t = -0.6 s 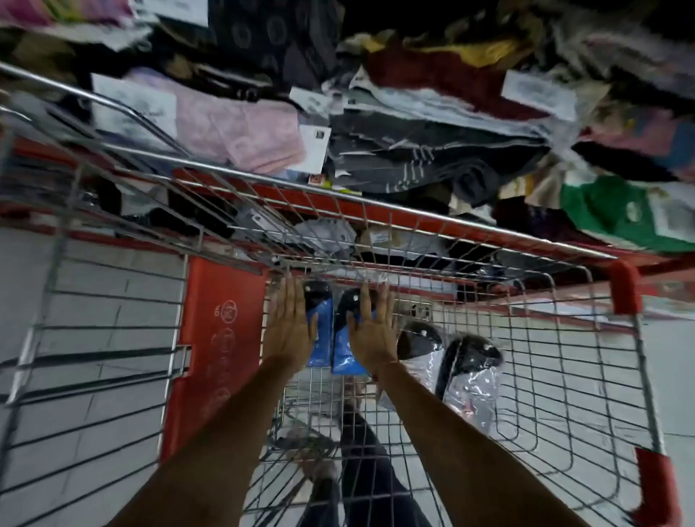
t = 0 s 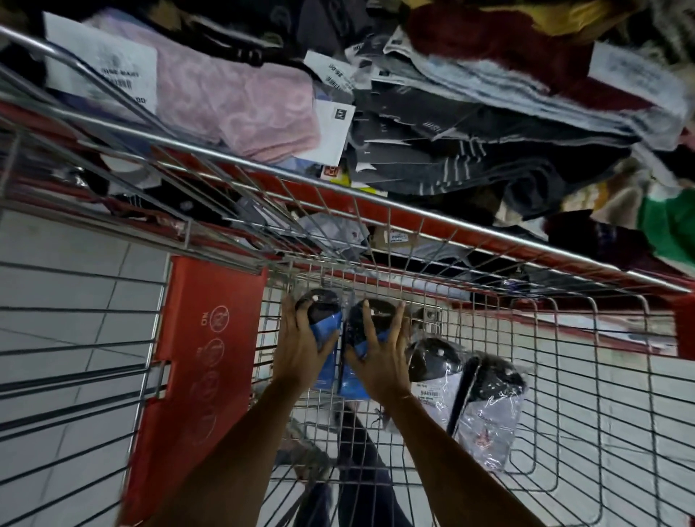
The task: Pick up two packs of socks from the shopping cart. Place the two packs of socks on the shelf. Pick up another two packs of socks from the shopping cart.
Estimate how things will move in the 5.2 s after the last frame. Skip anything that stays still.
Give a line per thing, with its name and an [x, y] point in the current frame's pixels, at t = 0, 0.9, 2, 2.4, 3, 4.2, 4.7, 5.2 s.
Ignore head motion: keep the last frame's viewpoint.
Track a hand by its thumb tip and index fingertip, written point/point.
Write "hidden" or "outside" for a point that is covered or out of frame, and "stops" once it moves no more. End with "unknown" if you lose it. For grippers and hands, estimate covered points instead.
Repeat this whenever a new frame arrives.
blue and black sock pack: [320, 339] [302, 349] hidden hidden hidden hidden hidden hidden
blue and black sock pack: [365, 348] [419, 364] hidden hidden hidden hidden hidden hidden
grey and black Reebok sock pack: [432, 382] [432, 382] [432, 382] [432, 382] [432, 382] [432, 382] [424, 388] [399, 380]
left hand: [341, 330]/[309, 298] [340, 338]/[282, 256] unknown
right hand: [338, 345]/[369, 302] [356, 355]/[453, 260] unknown

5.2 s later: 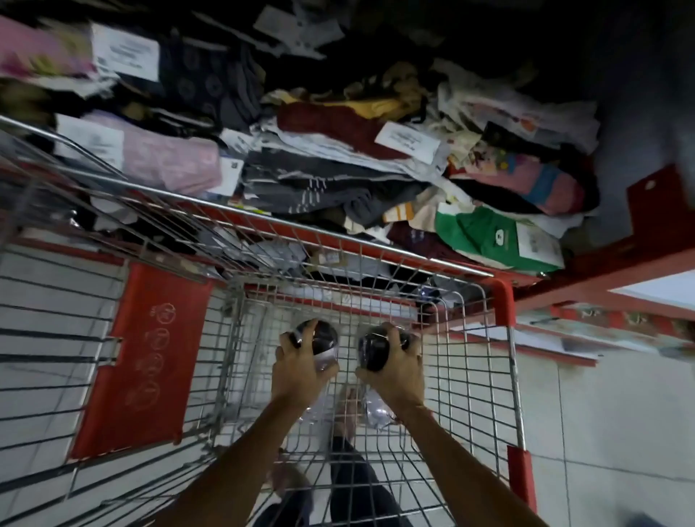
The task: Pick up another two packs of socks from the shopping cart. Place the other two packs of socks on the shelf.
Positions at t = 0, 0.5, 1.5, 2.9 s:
grey and black Reebok sock pack: [316, 366] [322, 255] hidden outside
grey and black Reebok sock pack: [381, 373] [463, 277] hidden outside
left hand: [338, 363]/[312, 319] [372, 236]/[311, 122] unknown
right hand: [356, 372]/[384, 326] [405, 265]/[497, 146] unknown

